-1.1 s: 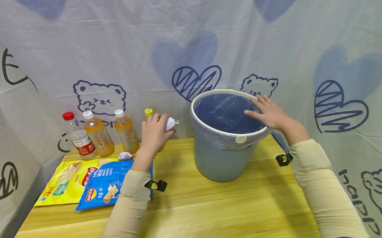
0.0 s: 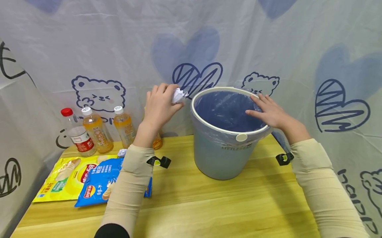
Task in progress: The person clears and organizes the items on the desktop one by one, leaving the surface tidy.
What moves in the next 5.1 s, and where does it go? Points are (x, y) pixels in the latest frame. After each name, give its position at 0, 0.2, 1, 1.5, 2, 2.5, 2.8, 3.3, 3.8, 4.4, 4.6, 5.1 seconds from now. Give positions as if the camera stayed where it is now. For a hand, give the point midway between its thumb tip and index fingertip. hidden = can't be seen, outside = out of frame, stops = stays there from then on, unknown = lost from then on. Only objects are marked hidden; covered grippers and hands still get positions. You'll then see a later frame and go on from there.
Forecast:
crumpled white paper ball: (178, 96) (183, 95) (203, 97) (207, 101) hidden hidden hidden hidden hidden hidden hidden hidden
left hand: (181, 97) (185, 96) (204, 97) (209, 99) (209, 99) (204, 101) (196, 104) (183, 111) (169, 122) (153, 133) (147, 134) (136, 137)

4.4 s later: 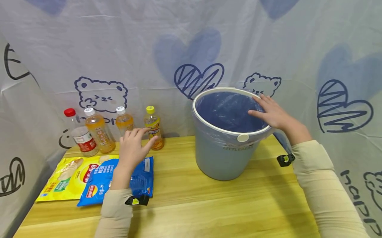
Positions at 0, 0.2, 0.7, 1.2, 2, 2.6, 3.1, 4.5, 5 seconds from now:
crumpled white paper ball: (126, 154) (126, 154) (126, 154) (126, 154) (125, 153) (126, 152) (128, 151) (150, 140) (160, 133)
left hand: (155, 133) (149, 134) (137, 137) (131, 140) (130, 147) (130, 149) (132, 148) (152, 137) (161, 131)

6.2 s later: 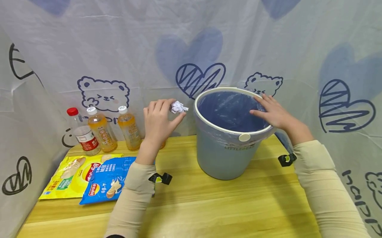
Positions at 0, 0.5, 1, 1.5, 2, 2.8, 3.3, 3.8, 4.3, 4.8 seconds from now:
crumpled white paper ball: (178, 107) (183, 103) (192, 102) (201, 102) (204, 105) hidden hidden hidden hidden hidden
left hand: (179, 108) (184, 104) (193, 103) (200, 103) (203, 104) (200, 107) (191, 112) (181, 120) (168, 129) (153, 135)

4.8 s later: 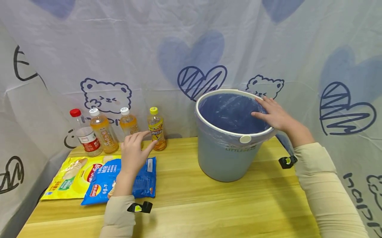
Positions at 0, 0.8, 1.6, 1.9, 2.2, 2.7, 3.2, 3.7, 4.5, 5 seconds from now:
blue Lay's chip bag: (116, 178) (116, 178) (116, 178) (116, 178) (116, 178) (118, 181) (118, 180) (119, 180) (132, 176) (140, 172)
left hand: (154, 136) (128, 145) (103, 157) (99, 163) (99, 168) (102, 172) (104, 175) (105, 172) (116, 158) (124, 153)

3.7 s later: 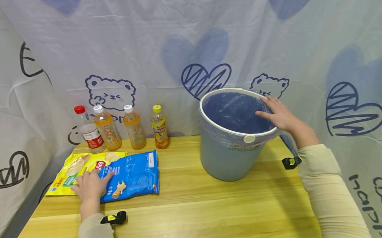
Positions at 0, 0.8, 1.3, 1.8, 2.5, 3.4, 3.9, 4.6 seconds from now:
blue Lay's chip bag: (124, 176) (137, 171) (146, 167) (153, 162) (155, 142) (160, 117) (163, 103) (185, 97)
left hand: (109, 169) (120, 154) (128, 150) (139, 144) (145, 131) (147, 109) (147, 100) (168, 98)

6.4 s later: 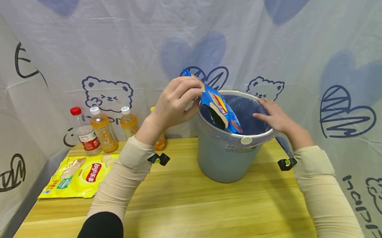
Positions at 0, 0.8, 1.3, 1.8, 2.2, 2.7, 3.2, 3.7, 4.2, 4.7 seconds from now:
blue Lay's chip bag: (214, 106) (218, 116) hidden hidden hidden hidden hidden hidden hidden hidden
left hand: (198, 97) (202, 99) (202, 102) (196, 108) (185, 116) (168, 130) (143, 139) (117, 145) (94, 153) (84, 160)

